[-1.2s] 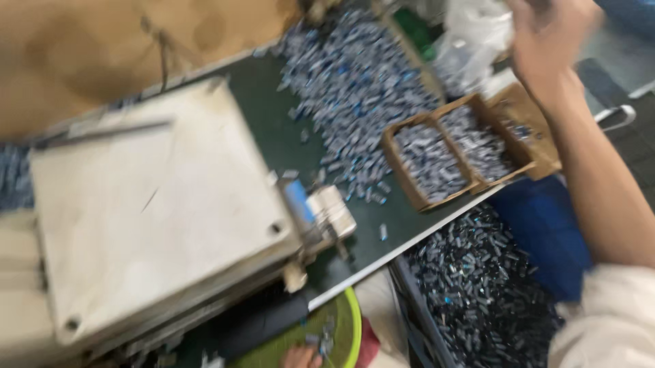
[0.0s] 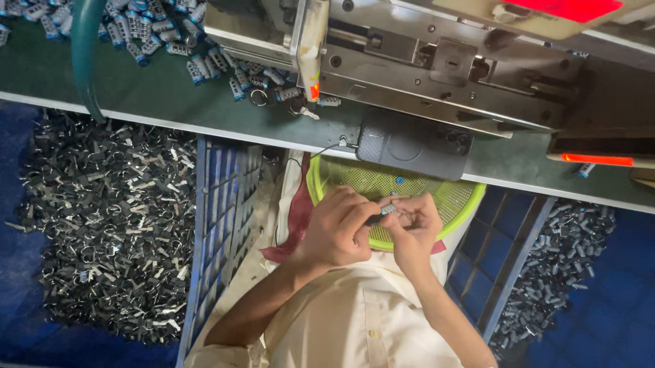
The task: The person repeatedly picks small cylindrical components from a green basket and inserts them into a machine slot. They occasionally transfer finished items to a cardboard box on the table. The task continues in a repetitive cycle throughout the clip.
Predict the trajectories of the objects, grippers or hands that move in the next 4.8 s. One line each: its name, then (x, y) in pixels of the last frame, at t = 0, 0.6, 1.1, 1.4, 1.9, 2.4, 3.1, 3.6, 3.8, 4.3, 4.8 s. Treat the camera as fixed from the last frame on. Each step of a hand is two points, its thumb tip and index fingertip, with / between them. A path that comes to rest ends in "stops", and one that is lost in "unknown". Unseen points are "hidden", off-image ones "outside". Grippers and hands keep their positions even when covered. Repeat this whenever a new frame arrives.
small grey cylindrical component: (387, 210) (478, 57) hidden hidden hidden hidden hidden hidden hidden hidden hidden
small grey cylindrical component: hidden hidden hidden (374, 236) (406, 214) (462, 58) hidden hidden hidden hidden hidden
small grey cylindrical component: hidden hidden hidden hidden hidden hidden (377, 215) (413, 230) (407, 235) (503, 203) hidden
left hand: (368, 217)/(376, 209) (350, 221)/(357, 221) (352, 232)/(356, 238) (364, 228)/(358, 209) (365, 232)/(365, 221) (375, 212)/(377, 208) (384, 225)/(383, 214) (400, 226)/(395, 222) (402, 239)/(396, 228) (248, 226)/(274, 207) (391, 225)/(394, 212)
right hand: (387, 213)/(401, 206) (495, 55)/(496, 50) (433, 196)/(427, 186) (375, 233)/(378, 225) (401, 220)/(420, 211) (491, 62)/(503, 65) (421, 205)/(417, 196) (409, 231)/(413, 221) (404, 235)/(413, 226) (506, 191)/(549, 204) (486, 82)/(475, 70)

